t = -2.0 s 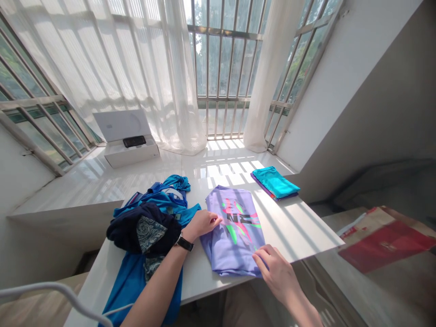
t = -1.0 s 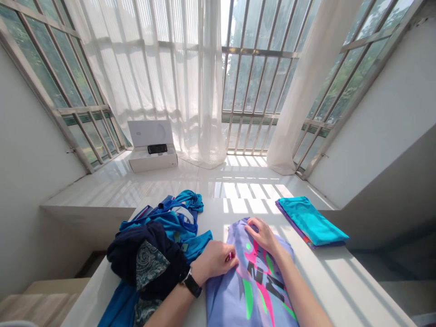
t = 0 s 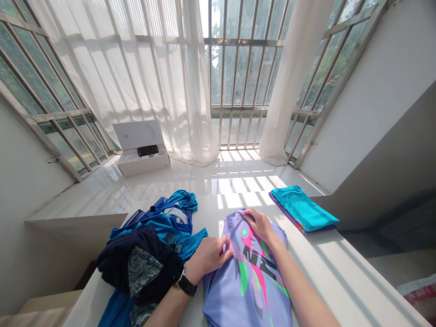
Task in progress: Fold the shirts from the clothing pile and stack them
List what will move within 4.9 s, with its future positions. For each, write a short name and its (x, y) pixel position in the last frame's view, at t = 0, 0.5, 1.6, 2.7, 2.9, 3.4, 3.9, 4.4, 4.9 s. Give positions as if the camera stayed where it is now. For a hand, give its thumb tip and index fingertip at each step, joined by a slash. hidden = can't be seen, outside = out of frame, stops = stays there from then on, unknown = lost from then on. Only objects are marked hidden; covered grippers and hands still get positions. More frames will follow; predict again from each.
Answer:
lavender sleeveless shirt with neon print: (248, 265) (246, 260) (248, 261) (246, 242) (245, 243) (248, 245) (247, 241) stops
left hand: (231, 251)/(228, 248) (229, 256)/(226, 251) (227, 251)/(225, 249) (230, 257)/(235, 252) (235, 268)/(234, 265) (225, 266)/(229, 269) (229, 258)/(230, 262) (227, 267)/(231, 269) (232, 279)/(241, 271)
right hand: (246, 215)/(243, 215) (246, 215)/(243, 216) (264, 221)/(266, 224) (267, 259)/(260, 258) (271, 279)/(260, 276) (246, 285)/(241, 277) (244, 284)/(239, 282) (245, 273)/(241, 269) (245, 275)/(238, 271)

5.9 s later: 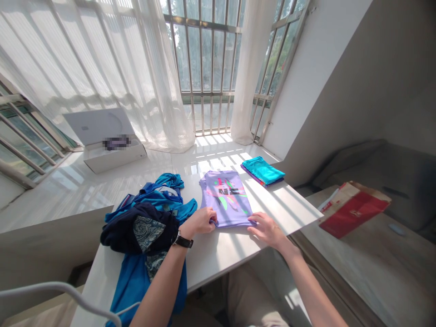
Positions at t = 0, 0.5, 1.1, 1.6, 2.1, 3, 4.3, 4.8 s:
lavender sleeveless shirt with neon print: (227, 197) (226, 196) (225, 196) (226, 196) (226, 196) (228, 201) (237, 210) (230, 208)
left hand: (211, 224)/(214, 225) (234, 223)/(231, 223) (234, 220)/(229, 220) (233, 216)/(230, 220) (235, 227)/(232, 226) (222, 226)/(228, 227) (215, 208)/(220, 204) (224, 217)/(222, 208)
right hand: (251, 226)/(248, 221) (252, 225)/(248, 225) (248, 220)/(246, 220) (248, 220)/(248, 222) (252, 221)/(246, 223) (250, 231)/(249, 233) (227, 255)/(225, 239) (250, 227)/(247, 221)

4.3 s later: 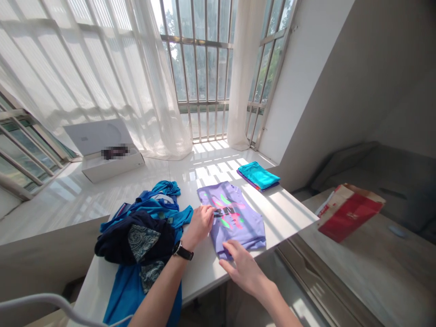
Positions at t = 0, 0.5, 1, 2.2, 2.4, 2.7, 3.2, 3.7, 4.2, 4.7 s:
lavender sleeveless shirt with neon print: (232, 216) (225, 214) (223, 211) stops
left hand: (211, 215)/(216, 211) (220, 223)/(218, 214) (226, 241)/(222, 231) (212, 234)/(220, 230) (210, 230)/(217, 228) (215, 224)/(217, 226) (212, 221)/(217, 222) (217, 230)/(216, 231) (211, 227)/(216, 228) (211, 230)/(218, 225)
right hand: (222, 262)/(220, 246) (245, 233)/(243, 226) (242, 231)/(240, 229) (246, 231)/(244, 229) (246, 229)/(245, 223) (219, 252)/(211, 241) (225, 238)/(219, 237) (222, 228)/(219, 229) (218, 236)/(212, 237) (211, 242)/(211, 235)

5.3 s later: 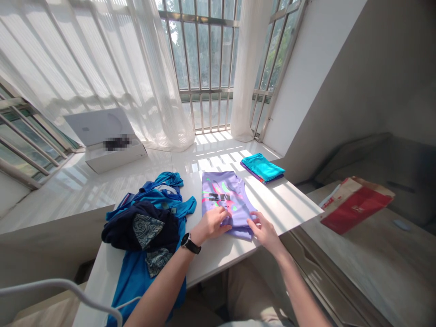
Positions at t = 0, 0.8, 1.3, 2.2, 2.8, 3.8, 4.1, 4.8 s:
lavender sleeveless shirt with neon print: (227, 202) (228, 201) (228, 197) (227, 197) (227, 198) (231, 215) (234, 219) (237, 221)
left hand: (231, 227)/(231, 219) (225, 212)/(223, 217) (230, 215)/(228, 216) (229, 223)/(232, 223) (230, 218)/(234, 212) (235, 257)/(230, 233) (235, 266)/(233, 239) (219, 255)/(222, 247)
right hand: (248, 219)/(249, 216) (243, 236)/(238, 234) (242, 217)/(238, 217) (255, 223)/(249, 219) (245, 215)/(243, 217) (250, 243)/(248, 232) (256, 249)/(248, 238) (263, 238)/(254, 236)

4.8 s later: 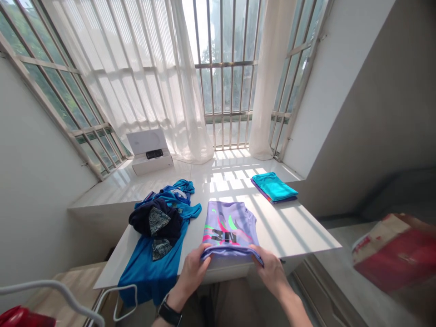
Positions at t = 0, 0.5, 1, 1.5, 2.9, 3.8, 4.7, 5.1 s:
lavender sleeveless shirt with neon print: (231, 232) (231, 229) (230, 228) (232, 225) (231, 221) (236, 226) (232, 228) (234, 213)
left hand: (208, 257)/(213, 251) (214, 232)/(212, 236) (207, 228)/(209, 226) (224, 244)/(224, 228) (209, 215)/(211, 207) (215, 237)/(224, 234) (211, 242)/(220, 230) (215, 218)/(221, 212)
right hand: (254, 254)/(247, 251) (249, 239)/(251, 246) (253, 234)/(253, 232) (235, 242)/(234, 235) (231, 233)/(231, 232) (226, 243)/(230, 233) (235, 231)/(232, 231) (244, 212)/(239, 205)

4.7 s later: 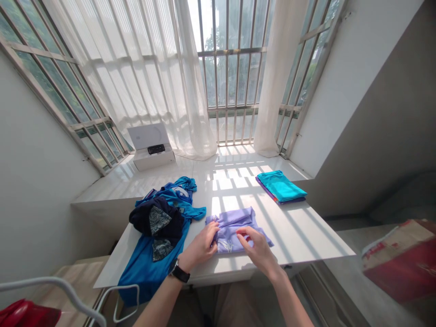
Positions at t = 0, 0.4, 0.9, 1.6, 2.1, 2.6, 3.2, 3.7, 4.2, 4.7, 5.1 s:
lavender sleeveless shirt with neon print: (235, 230) (237, 214) stops
left hand: (213, 243)/(222, 231) (218, 217)/(223, 211) (221, 209)/(223, 210) (217, 211)/(219, 211) stops
right hand: (239, 234)/(235, 234) (248, 213)/(243, 205) (245, 213)/(243, 207) (248, 213)/(245, 205) (247, 212)/(243, 201) (247, 212)/(244, 202) (247, 213)/(242, 205) (249, 212)/(244, 206) (247, 212)/(244, 210) (247, 212)/(245, 209) (247, 211)/(246, 205)

